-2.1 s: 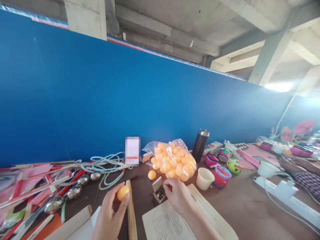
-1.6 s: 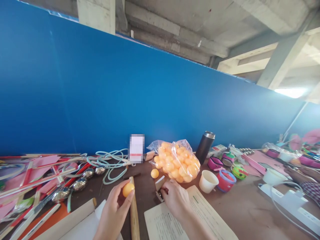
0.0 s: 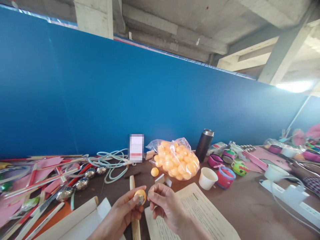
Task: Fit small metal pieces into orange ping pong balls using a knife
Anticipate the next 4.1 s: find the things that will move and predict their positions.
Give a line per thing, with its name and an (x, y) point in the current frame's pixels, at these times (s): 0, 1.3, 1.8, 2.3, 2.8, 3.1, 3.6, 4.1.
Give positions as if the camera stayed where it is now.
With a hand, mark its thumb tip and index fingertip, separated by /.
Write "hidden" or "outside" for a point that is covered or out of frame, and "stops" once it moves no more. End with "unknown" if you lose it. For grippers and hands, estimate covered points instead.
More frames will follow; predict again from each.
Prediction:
orange ping pong ball studded with metal tacks: (141, 197) (143, 199) (143, 199) (143, 200) (143, 200) (142, 202) (142, 204) (142, 204)
small metal thumbtack: (149, 195) (147, 203) (147, 202) (147, 202) (146, 202) (145, 203) stops
left hand: (138, 193)/(145, 187) (145, 201)/(148, 189) (145, 202)/(149, 189) (146, 202)/(148, 190) (146, 204)/(148, 192) (146, 204)/(148, 193) (147, 207)/(150, 197) (148, 207)/(152, 200)
right hand: (150, 193)/(151, 195) (149, 197)/(152, 199) (149, 198)/(152, 199) (149, 197)/(151, 199) (148, 197)/(150, 200) (147, 199)/(149, 201) (146, 203)/(150, 202) (146, 204)/(150, 204)

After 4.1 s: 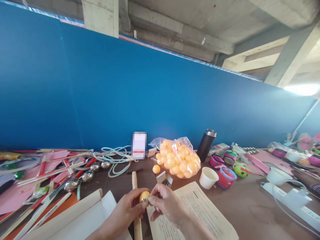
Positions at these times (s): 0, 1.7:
orange ping pong ball studded with metal tacks: (145, 198) (133, 183)
left hand: (150, 201)/(154, 194) (134, 180)/(137, 175)
right hand: (148, 197)/(152, 198) (139, 228)/(138, 204)

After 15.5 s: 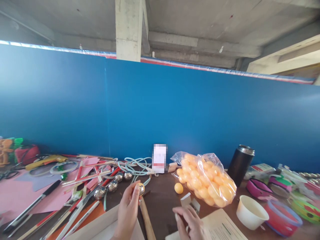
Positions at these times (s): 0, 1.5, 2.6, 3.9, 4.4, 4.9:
left hand: (139, 186)/(140, 182) (141, 187)/(142, 183) (142, 186)/(142, 183) (143, 188)/(144, 184) (144, 189)/(146, 185) (146, 190)/(147, 187)

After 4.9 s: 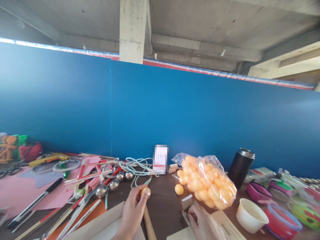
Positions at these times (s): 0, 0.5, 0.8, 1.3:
right hand: (193, 214)/(191, 220) (193, 214)/(190, 220) (193, 213)/(192, 221) (192, 206)/(192, 213)

